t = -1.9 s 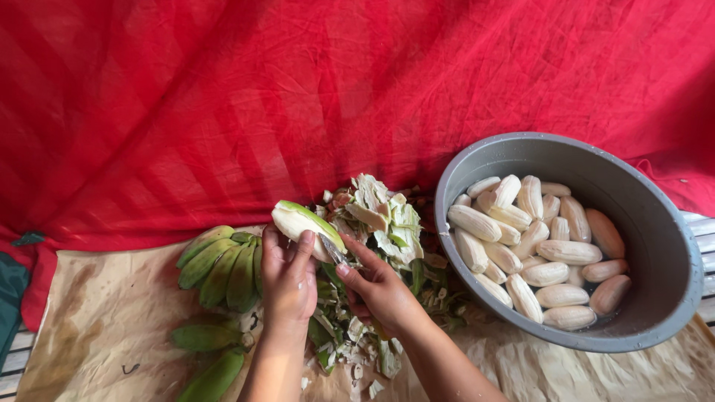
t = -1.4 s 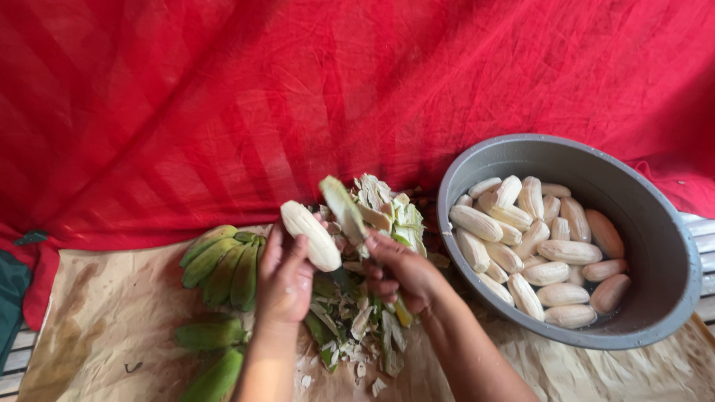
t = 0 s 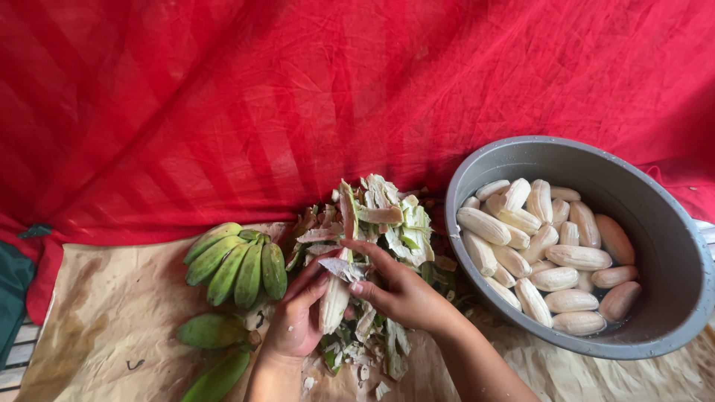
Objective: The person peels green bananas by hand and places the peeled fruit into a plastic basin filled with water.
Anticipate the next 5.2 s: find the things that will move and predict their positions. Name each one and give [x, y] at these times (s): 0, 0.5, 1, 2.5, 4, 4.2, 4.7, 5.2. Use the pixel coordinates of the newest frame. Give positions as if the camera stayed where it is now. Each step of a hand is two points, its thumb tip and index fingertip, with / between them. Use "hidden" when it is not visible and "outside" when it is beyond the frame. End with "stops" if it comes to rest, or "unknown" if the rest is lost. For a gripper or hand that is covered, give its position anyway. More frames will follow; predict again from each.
banana being peeled: [335, 295] [325, 291] [319, 265] [306, 256] [330, 284] [330, 283] [332, 276] [336, 286]
yellow-handled knife: [351, 274] [362, 275] [377, 274] [334, 291] [346, 277] [354, 283] [346, 310] [353, 274]
left hand: [321, 276]/[335, 250] [321, 273]/[333, 255] [319, 256]/[329, 240] [286, 259]/[290, 231] [311, 275]/[326, 244] [315, 277]/[328, 244] [315, 279]/[327, 245] [320, 278]/[337, 241]
right hand: [352, 287]/[345, 243] [365, 278]/[347, 254] [379, 252]/[353, 258] [339, 305]/[331, 267] [347, 295]/[361, 234] [358, 298]/[372, 235] [351, 328]/[352, 256] [350, 296]/[356, 228]

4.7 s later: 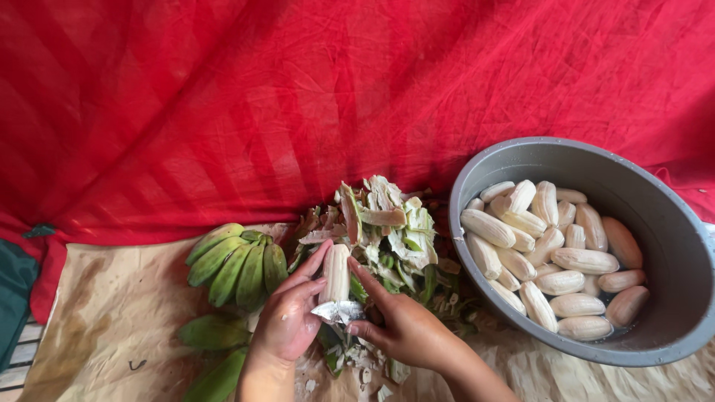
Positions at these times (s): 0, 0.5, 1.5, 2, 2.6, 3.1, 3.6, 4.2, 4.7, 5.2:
banana being peeled: [335, 279] [339, 290] [334, 287] [325, 275] [330, 284] [336, 291] [331, 292] [332, 300] [320, 283] [325, 278]
yellow-handled knife: [349, 314] [356, 277] [355, 278] [378, 276] [341, 301] [364, 252] [353, 286] [359, 262] [370, 262] [339, 319]
left hand: [318, 282]/[330, 248] [323, 282]/[340, 245] [317, 280]/[333, 246] [310, 266]/[329, 245] [312, 274]/[329, 248] [319, 279]/[341, 254] [315, 278]/[336, 251] [316, 281]/[332, 259] [299, 272]/[322, 253] [302, 266]/[318, 243]
right hand: [354, 332]/[356, 259] [353, 300]/[359, 232] [358, 291]/[359, 236] [375, 257]/[350, 249] [342, 313]/[348, 247] [360, 271]/[354, 246] [354, 299]/[352, 248] [351, 286]/[353, 241] [366, 280]/[366, 248] [338, 336]/[342, 264]

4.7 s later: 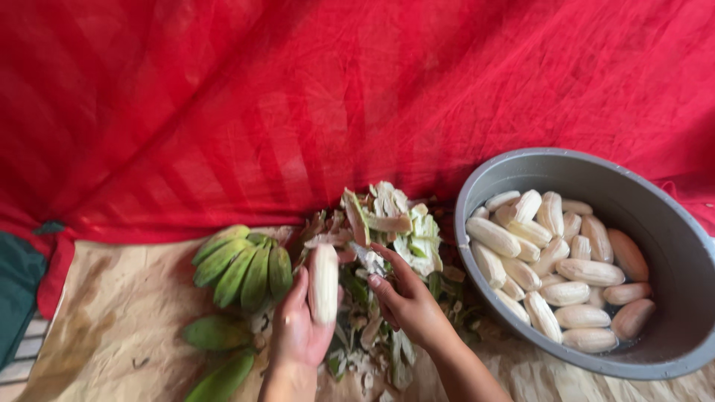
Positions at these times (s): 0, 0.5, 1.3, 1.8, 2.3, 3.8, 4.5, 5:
banana being peeled: [324, 284] [329, 279] [325, 282] [334, 292] [329, 287] [319, 285] [328, 287] [336, 297]
yellow-handled knife: [374, 264] [342, 320] [374, 266] [362, 264] [348, 303] [383, 288] [340, 317] [366, 258]
left hand: [303, 272]/[326, 254] [307, 266]/[323, 243] [301, 266]/[327, 249] [317, 269]/[336, 253] [315, 267]/[330, 249] [300, 260]/[325, 250] [308, 257]/[340, 246] [320, 268]/[337, 261]
right hand: [370, 282]/[370, 250] [341, 338]/[347, 266] [368, 286]/[374, 243] [360, 288]/[375, 232] [352, 321]/[354, 257] [379, 279]/[367, 256] [340, 328]/[350, 257] [359, 288]/[362, 240]

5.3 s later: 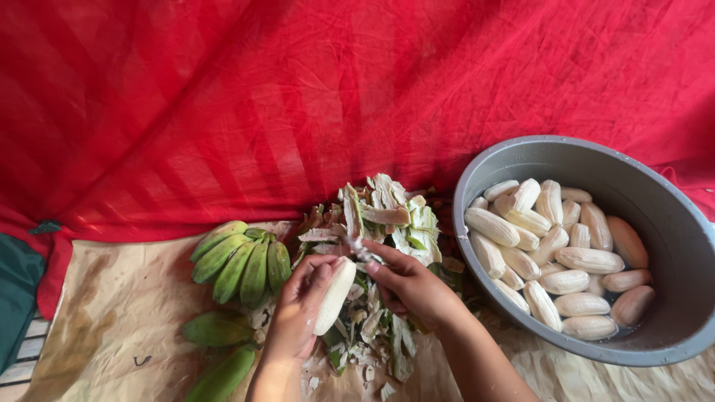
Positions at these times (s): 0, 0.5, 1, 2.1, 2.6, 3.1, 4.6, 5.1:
banana being peeled: [334, 296] [321, 279] [328, 287] [330, 284] [332, 301] [332, 311] [328, 276] [334, 288]
yellow-handled knife: [368, 257] [350, 308] [362, 275] [343, 322] [370, 265] [357, 274] [346, 317] [370, 278]
left hand: [328, 268]/[338, 262] [303, 254]/[333, 246] [315, 267]/[331, 252] [311, 267]/[332, 254] [318, 278]/[339, 266] [322, 283]/[339, 269] [304, 263]/[325, 241] [315, 267]/[330, 244]
right hand: [369, 270]/[357, 247] [348, 320]/[355, 261] [359, 291]/[369, 230] [342, 341]/[354, 267] [365, 288]/[382, 228] [360, 290]/[353, 249] [343, 332]/[350, 269] [372, 300]/[387, 245]

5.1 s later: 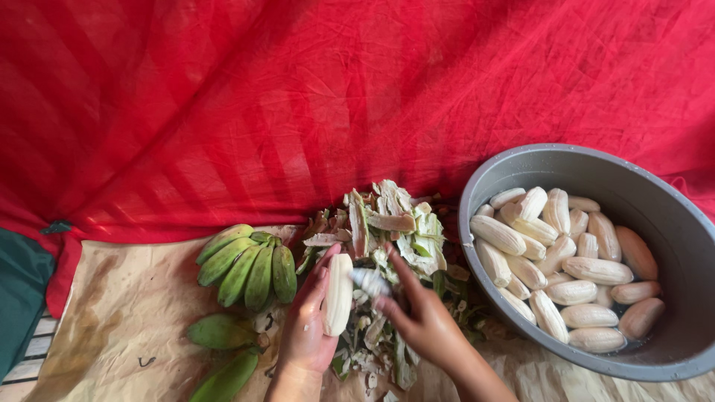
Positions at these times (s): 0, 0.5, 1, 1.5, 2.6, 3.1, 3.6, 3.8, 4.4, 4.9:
yellow-handled knife: [374, 284] [367, 297] [355, 318] [382, 260] [380, 265] [385, 271] [345, 325] [365, 295] [346, 338] [353, 330]
left hand: [320, 272]/[335, 250] [310, 262]/[334, 248] [322, 269]/[336, 256] [326, 269]/[343, 258] [322, 277]/[346, 268] [309, 272]/[345, 267] [320, 274]/[340, 260] [321, 278]/[335, 256] [314, 282]/[332, 259] [331, 286]/[336, 261]
right hand: [376, 306]/[392, 251] [368, 311]/[381, 253] [358, 327]/[369, 263] [379, 276]/[392, 235] [373, 290]/[379, 248] [388, 281]/[374, 261] [347, 344]/[360, 278] [359, 312]/[375, 257] [349, 357]/[351, 288] [357, 346]/[358, 282]

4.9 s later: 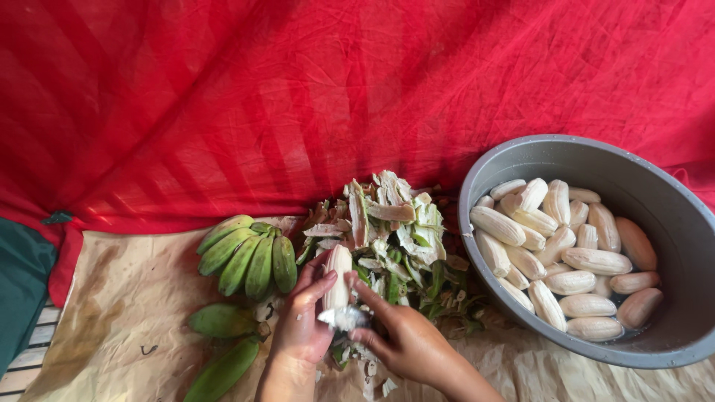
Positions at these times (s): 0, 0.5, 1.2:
yellow-handled knife: [351, 319] [354, 321] [362, 302]
left hand: [328, 275]/[333, 251] [316, 273]/[324, 246] [320, 269]/[319, 243]
right hand: [354, 334]/[355, 271] [359, 338]/[356, 271] [365, 315]/[369, 262]

